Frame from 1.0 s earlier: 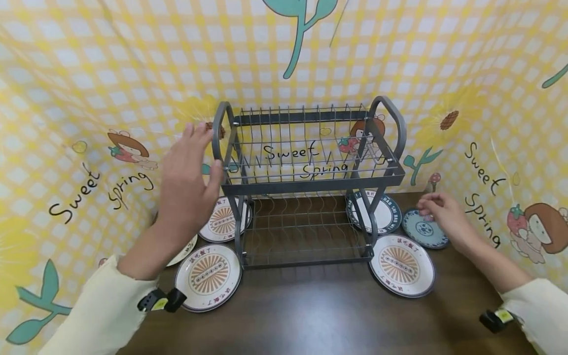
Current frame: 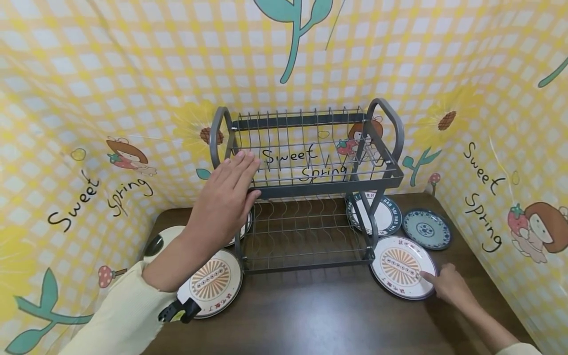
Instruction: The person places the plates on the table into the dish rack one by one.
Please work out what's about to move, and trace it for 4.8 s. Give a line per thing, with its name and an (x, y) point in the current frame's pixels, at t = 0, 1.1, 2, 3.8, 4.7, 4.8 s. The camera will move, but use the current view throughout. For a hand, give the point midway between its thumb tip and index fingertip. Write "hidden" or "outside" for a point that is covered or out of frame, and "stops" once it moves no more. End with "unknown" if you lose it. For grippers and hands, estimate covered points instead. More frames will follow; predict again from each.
white plate with orange sunburst: (403, 266) (405, 264) (415, 253) hidden (456, 169) (456, 167)
right hand: (421, 269) (420, 270) (431, 261) unknown

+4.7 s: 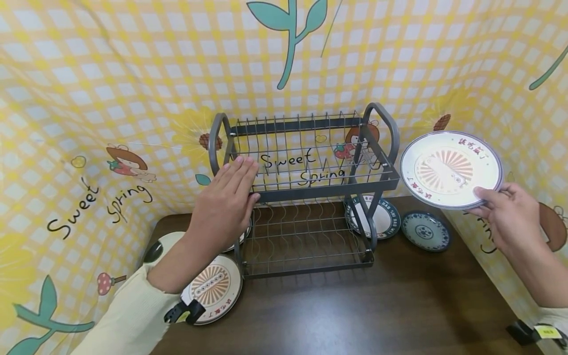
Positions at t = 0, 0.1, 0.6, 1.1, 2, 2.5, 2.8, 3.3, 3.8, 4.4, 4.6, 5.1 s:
white plate with orange sunburst: (451, 171) (451, 168) (455, 152) (460, 123) (460, 77) (420, 74) (400, 77) (378, 91) (374, 100) (373, 109) (371, 111) (369, 116)
right hand: (466, 187) (465, 185) (469, 167) (481, 139) (479, 102) (445, 97) (420, 96) (396, 105) (389, 109) (385, 115) (383, 117) (379, 118)

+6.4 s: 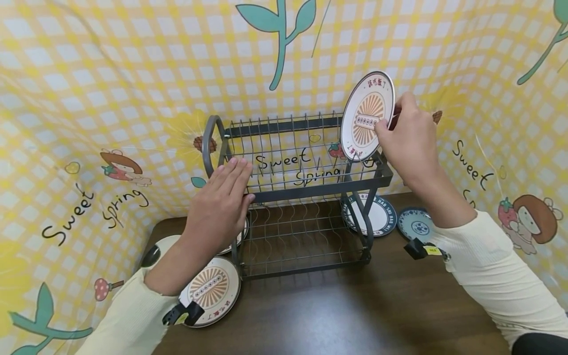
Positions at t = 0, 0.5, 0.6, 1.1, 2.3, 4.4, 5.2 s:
white plate with orange sunburst: (209, 290) (209, 290) (209, 290) (209, 290) (209, 290) (207, 292) (200, 301)
left hand: (244, 180) (243, 180) (243, 180) (244, 180) (243, 181) (170, 305) (164, 311)
right hand: (377, 117) (374, 117) (375, 120) (377, 165) (369, 177) stops

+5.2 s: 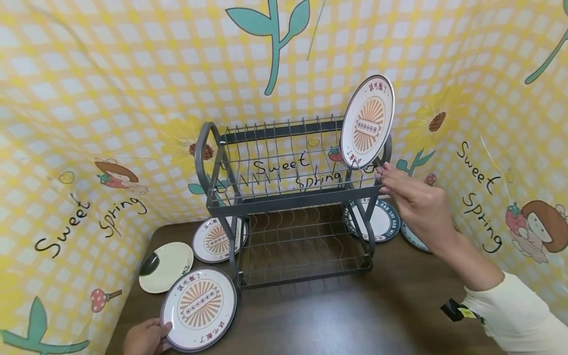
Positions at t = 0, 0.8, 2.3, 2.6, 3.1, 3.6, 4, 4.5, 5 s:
white plate with orange sunburst: (199, 310) (203, 289) (251, 249) (262, 246) (282, 238) (298, 236) (302, 240) (316, 231) (351, 194)
left hand: (162, 320) (160, 295) (204, 253) (214, 250) (231, 241) (246, 239) (250, 240) (244, 220) (231, 191)
right hand: (369, 184) (369, 184) (369, 184) (381, 181) (335, 218) (331, 236) (340, 242) (349, 237) (386, 208)

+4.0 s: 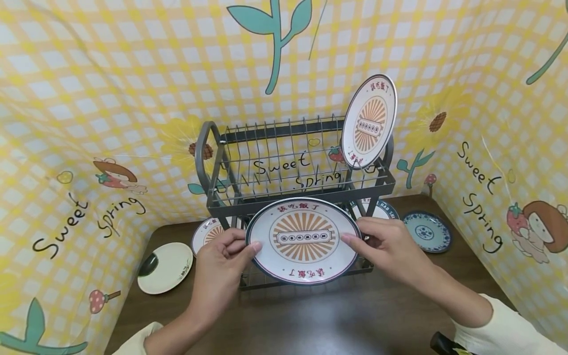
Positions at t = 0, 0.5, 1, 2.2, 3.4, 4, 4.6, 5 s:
white plate with orange sunburst: (304, 241) (317, 231) (352, 194) (370, 103) (343, 119) (341, 122) (344, 122) (349, 124)
left hand: (251, 241) (245, 220) (232, 191) stops
right hand: (342, 243) (352, 237) (389, 208) (388, 136) (351, 138) (348, 137) (352, 133) (358, 125)

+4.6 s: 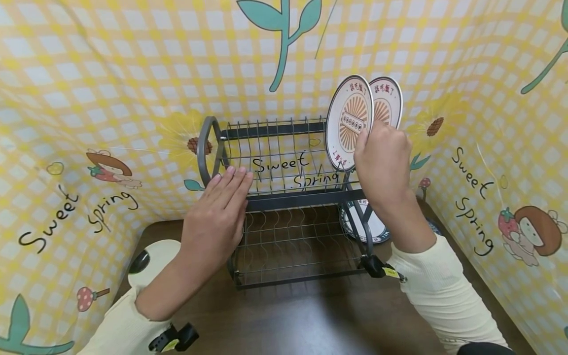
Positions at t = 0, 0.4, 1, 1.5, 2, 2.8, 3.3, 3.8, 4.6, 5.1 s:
right hand: (358, 133) (364, 126) (363, 129) (364, 122) (420, 167) (376, 236) (373, 234) stops

